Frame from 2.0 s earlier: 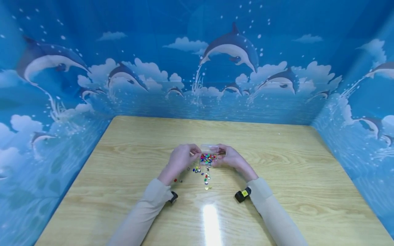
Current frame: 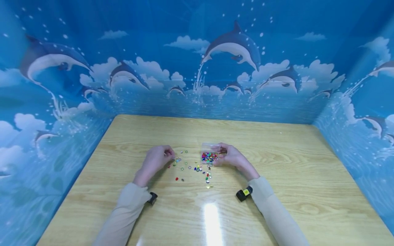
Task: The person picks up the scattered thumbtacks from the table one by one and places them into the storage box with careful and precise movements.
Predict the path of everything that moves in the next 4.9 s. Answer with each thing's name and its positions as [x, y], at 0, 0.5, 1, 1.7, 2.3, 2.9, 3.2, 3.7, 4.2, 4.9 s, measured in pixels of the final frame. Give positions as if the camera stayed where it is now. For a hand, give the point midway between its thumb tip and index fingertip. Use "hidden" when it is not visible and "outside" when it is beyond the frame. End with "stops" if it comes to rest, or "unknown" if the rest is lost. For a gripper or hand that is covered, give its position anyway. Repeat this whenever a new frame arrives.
left hand: [173, 157] [192, 153] [204, 156] [182, 151] [179, 158] [175, 153] [184, 150] [204, 152] [197, 150] [177, 161]

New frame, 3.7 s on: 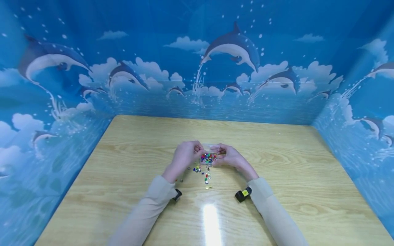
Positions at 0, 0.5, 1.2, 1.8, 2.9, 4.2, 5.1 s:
light blue thumbtack: hidden hidden [177, 162] [179, 156] [208, 156] hidden hidden
left hand: [203, 153] [196, 150] [176, 162] [179, 156] [208, 157] [174, 162] [189, 153]

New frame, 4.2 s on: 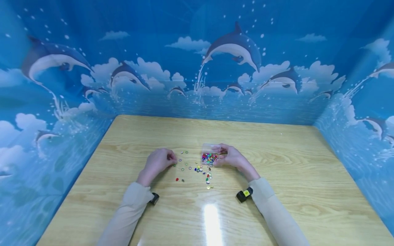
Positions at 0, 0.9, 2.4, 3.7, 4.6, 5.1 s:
left hand: [175, 162] [190, 153] [175, 159] [186, 154] [202, 150] [183, 151]

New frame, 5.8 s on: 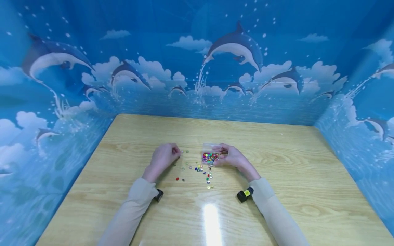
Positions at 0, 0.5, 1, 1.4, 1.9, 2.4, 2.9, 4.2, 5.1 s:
silver thumbtack: [180, 154] [193, 152] [206, 154] hidden hidden hidden hidden hidden hidden
green thumbtack: [175, 165] hidden hidden hidden [175, 164] [176, 164] [191, 154] hidden hidden
left hand: [179, 154] [192, 154] [205, 156] [195, 154] [175, 164] [176, 163] [191, 157] [190, 144] [183, 152]

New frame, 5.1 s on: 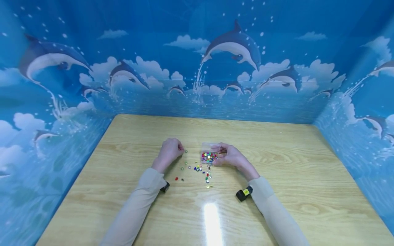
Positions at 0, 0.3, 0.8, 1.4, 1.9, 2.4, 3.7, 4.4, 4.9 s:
pale metallic thumbtack: [183, 152] [186, 151] [202, 150] hidden hidden hidden hidden hidden hidden
greenish metallic thumbtack: [186, 151] [186, 151] [186, 151] [186, 151] [186, 151] [185, 151] [204, 153] hidden hidden
left hand: [182, 152] [184, 151] [200, 152] [202, 144] [188, 149] [186, 151] [203, 153] [188, 165] [183, 169]

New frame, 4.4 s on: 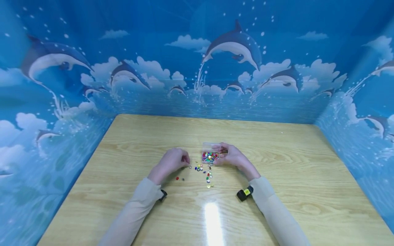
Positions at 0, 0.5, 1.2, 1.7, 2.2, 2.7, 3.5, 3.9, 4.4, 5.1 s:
green-rimmed thumbtack: hidden [184, 168] [188, 165] [188, 165] [193, 158] [206, 154] hidden hidden hidden hidden
red thumbtack: [177, 178] [177, 178] [177, 178] [177, 178] [177, 178] [177, 178] [177, 178] [178, 178] [184, 165] [205, 153]
left hand: [188, 165] [183, 169] [188, 166] [188, 165] [194, 158] [206, 156] [183, 173] [177, 179] [184, 166] [204, 154]

